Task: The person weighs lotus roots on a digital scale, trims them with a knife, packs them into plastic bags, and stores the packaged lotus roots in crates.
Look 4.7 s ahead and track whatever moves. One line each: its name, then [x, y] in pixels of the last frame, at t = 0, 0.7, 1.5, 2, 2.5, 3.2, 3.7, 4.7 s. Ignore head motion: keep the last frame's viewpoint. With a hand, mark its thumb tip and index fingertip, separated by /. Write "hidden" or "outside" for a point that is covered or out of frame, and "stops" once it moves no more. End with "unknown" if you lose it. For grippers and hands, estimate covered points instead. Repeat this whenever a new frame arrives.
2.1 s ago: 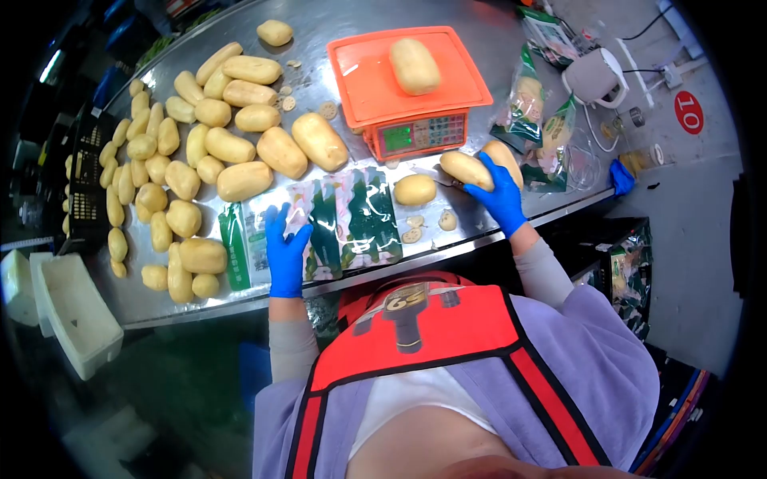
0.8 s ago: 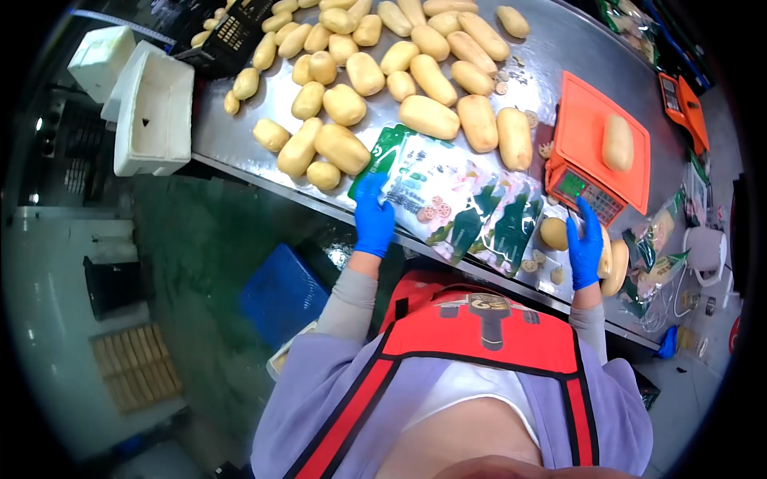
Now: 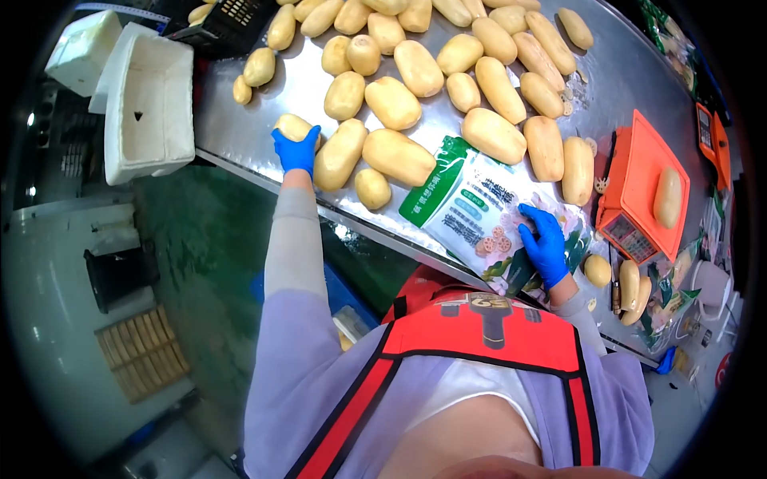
large thick peeled lotus root: [668, 198] [668, 198] [668, 198] [668, 198] [668, 198] [668, 198] [668, 198] [651, 207]
oblong peeled lotus root: [296, 131] [475, 176] [594, 250] [592, 243] [611, 267] [666, 289] [681, 230] [683, 236]
green and clear printed plastic bag: [477, 213] [499, 225] stops
left hand: [315, 128]/[283, 129] [440, 136]/[487, 152] [571, 255]/[573, 236] [582, 252]/[570, 226] [595, 285]/[606, 257] [602, 282]/[615, 257] [525, 253]/[526, 230] [538, 282]/[538, 256]
right hand: [523, 229]/[524, 208] [558, 226]/[552, 190] [573, 263]/[607, 241] [603, 263]/[624, 238] [617, 276]/[604, 256] [672, 299]/[675, 258] [691, 223]/[693, 216] [655, 221]/[663, 188]

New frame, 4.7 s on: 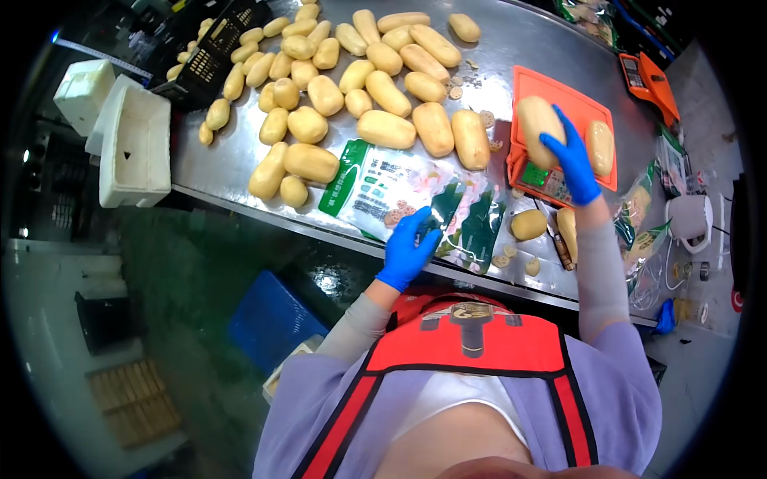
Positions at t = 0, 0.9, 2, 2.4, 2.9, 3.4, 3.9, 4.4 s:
large thick peeled lotus root: [541, 131] [480, 244] [469, 204] [457, 211] [459, 224] [433, 188] [421, 184] [395, 187]
green and clear printed plastic bag: [391, 195] [388, 193] [385, 193] [381, 195] [396, 196] [417, 195] stops
left hand: [439, 235]/[430, 210] [439, 211]/[443, 206] [417, 203]/[411, 205] [420, 201]/[417, 200] [452, 226]/[452, 219] [482, 252]/[483, 242] [428, 229]/[432, 234] [424, 231]/[427, 238]
right hand: [543, 136]/[549, 110] [505, 246]/[484, 230] [495, 217]/[478, 205] [471, 233]/[474, 199] [462, 239]/[467, 202] [453, 215]/[443, 214] [433, 201]/[425, 199] [417, 220]/[411, 209]

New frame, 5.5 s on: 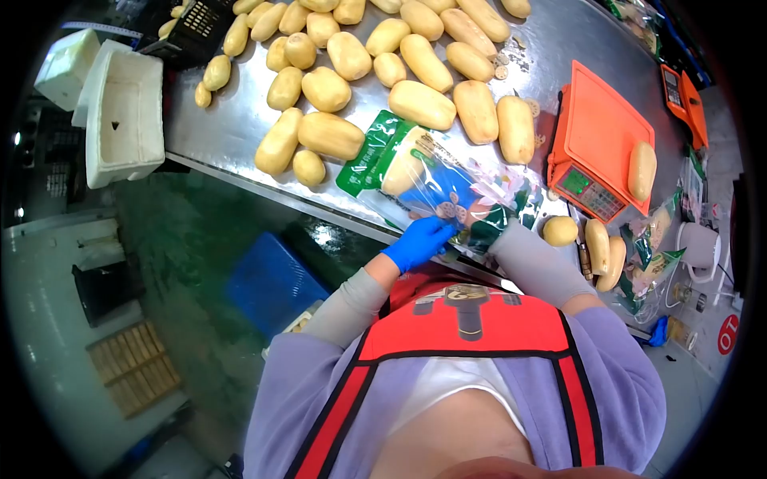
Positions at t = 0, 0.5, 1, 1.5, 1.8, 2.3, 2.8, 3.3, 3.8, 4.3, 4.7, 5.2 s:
stout yellowish lotus root: [387, 36] [392, 31] [383, 15] [445, 58] [552, 121] [606, 115] [603, 135] [603, 135] [603, 135] [603, 134] [592, 139] [442, 197]
left hand: [453, 230]/[453, 238] [393, 50]/[378, 25] [382, 8]/[389, 10] [423, 48]/[457, 47] [553, 153]/[553, 86] [615, 140]/[593, 86] [617, 103]/[604, 69] [338, 173]/[330, 159] [336, 203]/[323, 185] [386, 224]/[391, 220] [433, 219]/[446, 231] [441, 230]/[445, 237]

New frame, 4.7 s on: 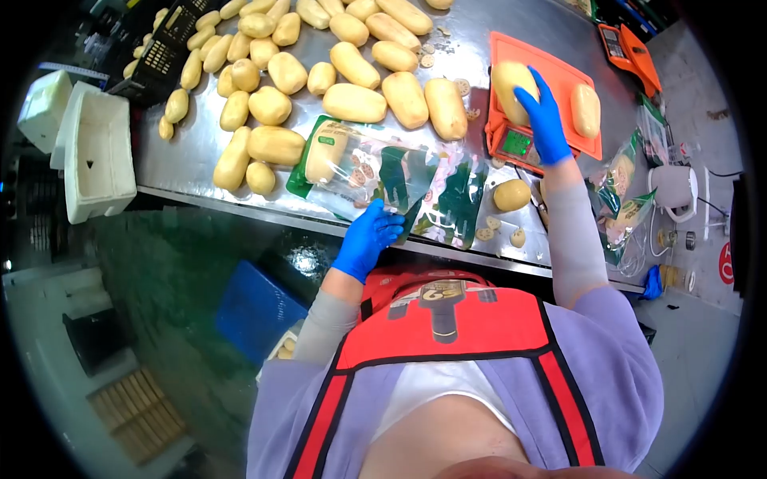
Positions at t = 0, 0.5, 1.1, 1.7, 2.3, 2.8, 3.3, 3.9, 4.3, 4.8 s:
stout yellowish lotus root: [515, 92] [380, 180] [344, 165] hidden hidden hidden hidden hidden hidden hidden
green and clear printed plastic bag: [366, 175] [364, 177] [354, 177] [517, 233] [575, 429] [555, 383] hidden hidden hidden hidden
green and clear printed plastic bag: [457, 200] [457, 200] [457, 200] [457, 200] [457, 200] [457, 200] [402, 176] [365, 176] stops
left hand: [375, 201]/[391, 212] [386, 213]/[394, 220] [368, 201]/[375, 203] [540, 257]/[545, 256] [578, 239]/[572, 242] [552, 238]/[552, 244] [482, 189]/[490, 194] [284, 145]/[293, 141] [240, 44]/[235, 45] [260, 18]/[248, 28]
right hand: [518, 93]/[523, 75] [401, 185]/[392, 179] [380, 186]/[372, 176] [556, 238]/[569, 213] [564, 446]/[569, 436] [536, 396]/[546, 397] [587, 344]/[590, 338] [441, 131]/[454, 101] stops

